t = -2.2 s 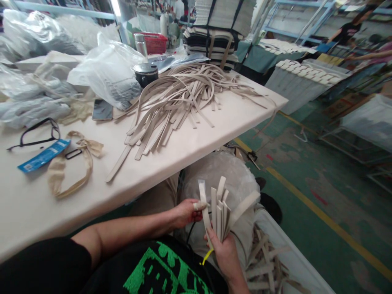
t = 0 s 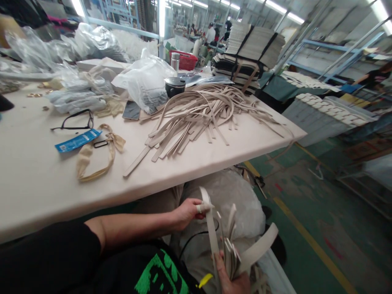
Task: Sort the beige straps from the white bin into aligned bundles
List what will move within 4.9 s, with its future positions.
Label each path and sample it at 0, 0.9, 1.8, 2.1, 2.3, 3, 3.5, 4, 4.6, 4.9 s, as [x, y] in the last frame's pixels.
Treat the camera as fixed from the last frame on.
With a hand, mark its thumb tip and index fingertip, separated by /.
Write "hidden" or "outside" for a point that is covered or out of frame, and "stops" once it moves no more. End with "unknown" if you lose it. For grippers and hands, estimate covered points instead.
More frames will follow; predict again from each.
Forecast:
bundle of beige straps: [232, 253] [248, 238] [262, 252] [266, 257] [243, 230] [247, 240] [275, 265] [263, 257] [259, 262] [257, 263]
single beige strap: [211, 225] [214, 238] [216, 257] [209, 233] [212, 236] [227, 235] [228, 255] [222, 249] [221, 247] [220, 251]
left hand: [214, 214]/[211, 219] [218, 234]/[212, 241] [201, 197]/[202, 195] [219, 220]/[221, 200] [224, 227]/[232, 215] [231, 244]/[225, 255] [218, 263]/[212, 274] unknown
right hand: [217, 250]/[222, 241] [226, 237]/[224, 231] unknown

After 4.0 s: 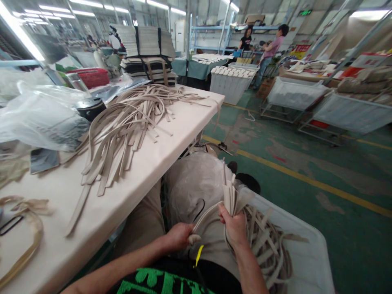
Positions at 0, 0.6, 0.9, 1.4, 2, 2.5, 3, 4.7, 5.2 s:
bundle of beige straps: [231, 200] [231, 206] [231, 207] [234, 208] [253, 219] outside outside hidden [266, 226]
single beige strap: [205, 219] [206, 217] [206, 221] [208, 220] [211, 231] [330, 261] [387, 267] hidden hidden
right hand: [219, 204]/[220, 210] [219, 210]/[220, 214] [220, 211]/[220, 213] [224, 213]/[223, 213] [238, 222]/[242, 232] outside outside unknown

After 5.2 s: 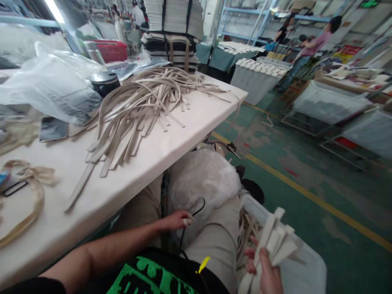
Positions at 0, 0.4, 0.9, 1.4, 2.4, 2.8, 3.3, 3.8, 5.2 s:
bundle of beige straps: [271, 245] [233, 214] [235, 216] [236, 216] [213, 193] [247, 183] [251, 181] [255, 183] [262, 176]
clear plastic sleeve: hidden hidden hidden hidden [195, 216] [202, 206] [202, 201] [203, 206] [206, 200]
left hand: [193, 223]/[193, 223] [190, 204]/[188, 199] [191, 208]/[187, 205] unknown
right hand: [259, 248]/[253, 241] [223, 216]/[218, 218] [226, 216]/[221, 218] [226, 217]/[221, 218] [200, 201]/[203, 201] [227, 184]/[230, 184] [231, 183]/[236, 181] [233, 185]/[238, 184] [243, 178]/[247, 176]

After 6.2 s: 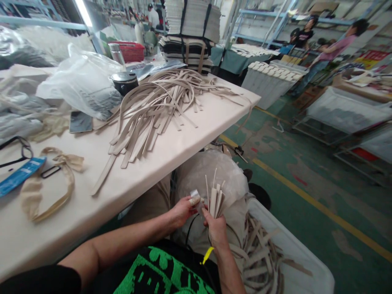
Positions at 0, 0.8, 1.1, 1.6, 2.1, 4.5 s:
bundle of beige straps: [216, 203] [228, 217] [214, 227] [208, 224] [208, 227] [233, 218]
clear plastic sleeve: [197, 198] [194, 193] [194, 190] [194, 188] [193, 187] hidden
left hand: [201, 198]/[202, 201] [197, 190]/[196, 196] [195, 186]/[195, 191] [196, 184]/[196, 190] [194, 189]/[194, 193] [208, 211]/[210, 211]
right hand: [203, 208]/[204, 204] [220, 226]/[214, 226] [211, 243]/[203, 248] [207, 242]/[200, 249] [209, 243]/[200, 251] [216, 222]/[216, 227]

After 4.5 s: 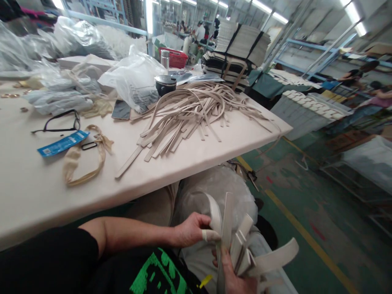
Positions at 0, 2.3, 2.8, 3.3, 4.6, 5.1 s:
bundle of beige straps: [240, 249] hidden hidden [274, 255] [261, 245] [268, 245]
single beige strap: [216, 219] [234, 276] [211, 238] [250, 274] [230, 241] [233, 243]
left hand: [219, 233]/[219, 234] [203, 217]/[207, 234] [200, 191]/[201, 193] [222, 245]/[217, 248] [220, 247]/[211, 247] [222, 259]/[219, 252]

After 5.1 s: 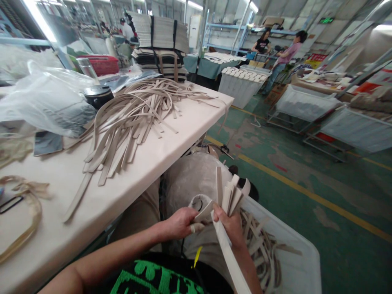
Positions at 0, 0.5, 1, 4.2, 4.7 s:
bundle of beige straps: [232, 200] [223, 205] [207, 206] hidden hidden
single beige strap: [209, 214] [198, 207] [198, 211] hidden hidden
left hand: [205, 232]/[203, 228] [204, 221]/[203, 212] [203, 216]/[206, 221] [179, 194]/[176, 197] [171, 197]/[171, 200]
right hand: [214, 203]/[219, 220] [210, 206]/[206, 211] [197, 211]/[198, 217] unknown

